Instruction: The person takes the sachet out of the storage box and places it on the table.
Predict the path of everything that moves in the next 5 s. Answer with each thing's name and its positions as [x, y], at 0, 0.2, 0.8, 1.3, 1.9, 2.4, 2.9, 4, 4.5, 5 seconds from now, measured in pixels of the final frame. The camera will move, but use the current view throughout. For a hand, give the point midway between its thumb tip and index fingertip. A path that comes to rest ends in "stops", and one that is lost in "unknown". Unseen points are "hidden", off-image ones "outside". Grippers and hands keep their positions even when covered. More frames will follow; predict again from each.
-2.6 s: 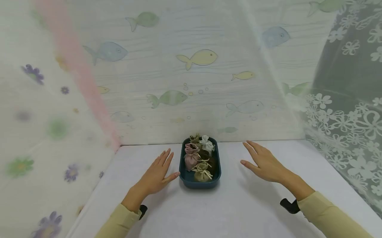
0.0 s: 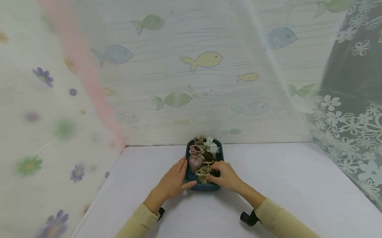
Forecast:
beige drawstring sachet: [204, 175] [204, 175] [206, 174] [211, 168] [223, 162] [234, 160] [249, 155] [264, 148] stops
right hand: [206, 177] [206, 177] [209, 173] [212, 165] [225, 160] [235, 158] [250, 152] [265, 144] [266, 147] [267, 147]

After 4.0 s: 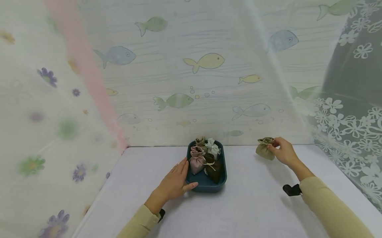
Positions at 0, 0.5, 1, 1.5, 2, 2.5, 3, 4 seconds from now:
right hand: [267, 145] [268, 148] [269, 149] [273, 150] [273, 152] [268, 155] [256, 159] [233, 162]

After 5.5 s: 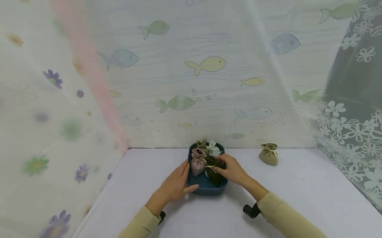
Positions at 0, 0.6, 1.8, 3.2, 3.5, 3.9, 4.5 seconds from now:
dark brown sachet: [214, 171] [213, 172] [218, 163] [244, 152] stops
right hand: [213, 164] [210, 166] [216, 157] [245, 148] [247, 148] stops

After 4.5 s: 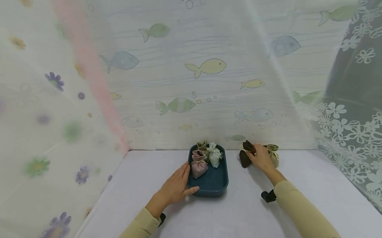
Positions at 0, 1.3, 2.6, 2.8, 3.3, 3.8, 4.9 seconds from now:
pink sachet: [199, 165] [199, 165] [198, 164] [198, 165] [199, 166] [198, 165] [236, 161]
right hand: [247, 152] [236, 158] [201, 160] [200, 161] [199, 163] [198, 160] [237, 158]

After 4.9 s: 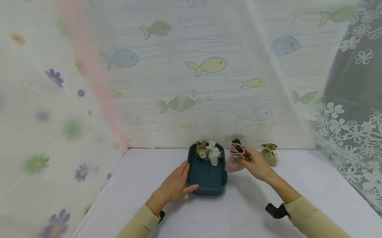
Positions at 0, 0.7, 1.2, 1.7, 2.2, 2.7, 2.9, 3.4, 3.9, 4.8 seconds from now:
pink sachet: [235, 159] [255, 158] [264, 159] [270, 164] [271, 164] [274, 163] stops
right hand: [236, 156] [257, 156] [268, 160] [273, 163] [274, 164] [276, 162] [268, 162] [238, 158] [220, 151] [211, 152]

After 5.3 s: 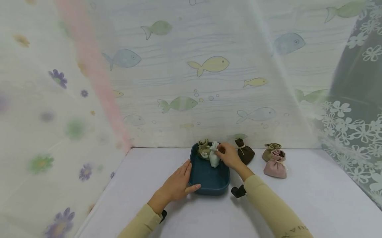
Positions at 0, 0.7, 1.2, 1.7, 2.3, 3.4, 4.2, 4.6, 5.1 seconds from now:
white sachet: [214, 155] [223, 149] [233, 153] [246, 166] [250, 171] stops
right hand: [214, 152] [224, 143] [234, 148] [247, 159] [250, 164] [248, 161] [217, 149] [211, 146] [207, 146]

